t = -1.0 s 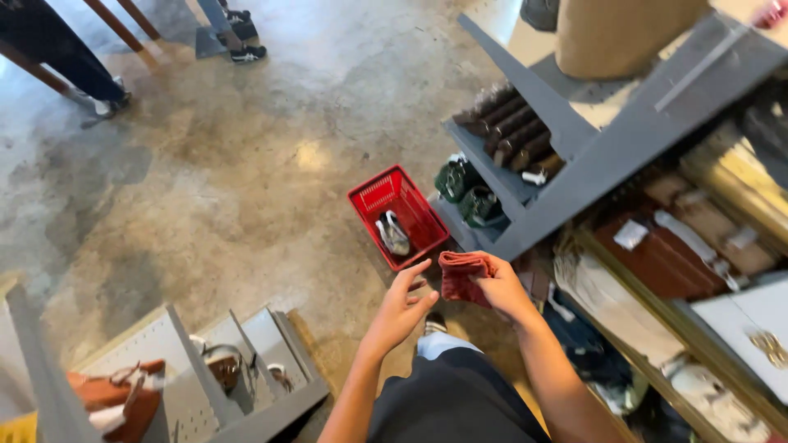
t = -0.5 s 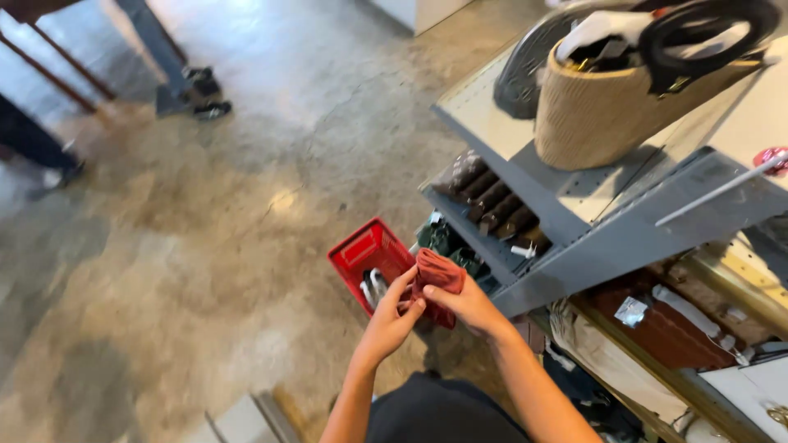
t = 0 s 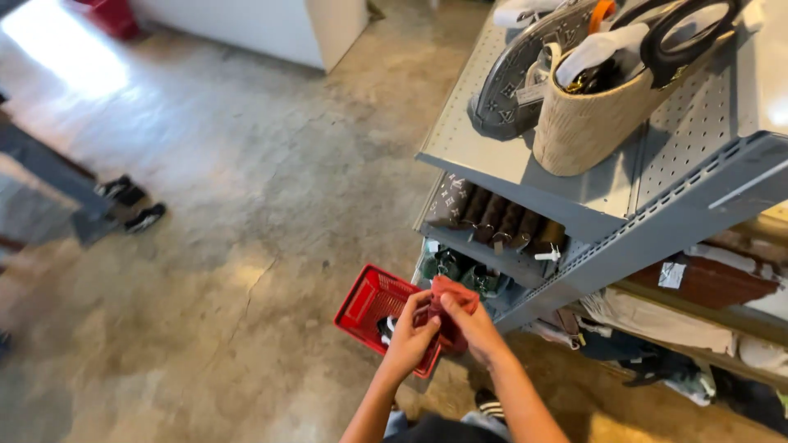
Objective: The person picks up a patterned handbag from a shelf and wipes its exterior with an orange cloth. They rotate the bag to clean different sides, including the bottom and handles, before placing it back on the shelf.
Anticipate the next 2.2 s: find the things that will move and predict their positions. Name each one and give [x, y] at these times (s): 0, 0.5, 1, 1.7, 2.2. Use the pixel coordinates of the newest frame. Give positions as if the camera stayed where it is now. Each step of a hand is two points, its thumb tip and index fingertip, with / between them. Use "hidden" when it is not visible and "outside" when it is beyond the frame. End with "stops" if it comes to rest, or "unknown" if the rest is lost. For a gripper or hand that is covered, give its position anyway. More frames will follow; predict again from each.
orange-red cloth: [453, 302] [434, 354] [428, 361] [423, 368] [442, 329]
small patterned handbag with white handles: [389, 330] [389, 330] [389, 330] [389, 330] [415, 301]
left hand: [439, 318]/[436, 295] [433, 330]/[432, 306] [426, 316]/[431, 299] [414, 318]/[418, 302] [406, 327]/[421, 302]
right hand: [444, 298]/[436, 283] [434, 324]/[430, 310] [426, 319]/[422, 311] [418, 333]/[415, 329] [432, 302]/[432, 299]

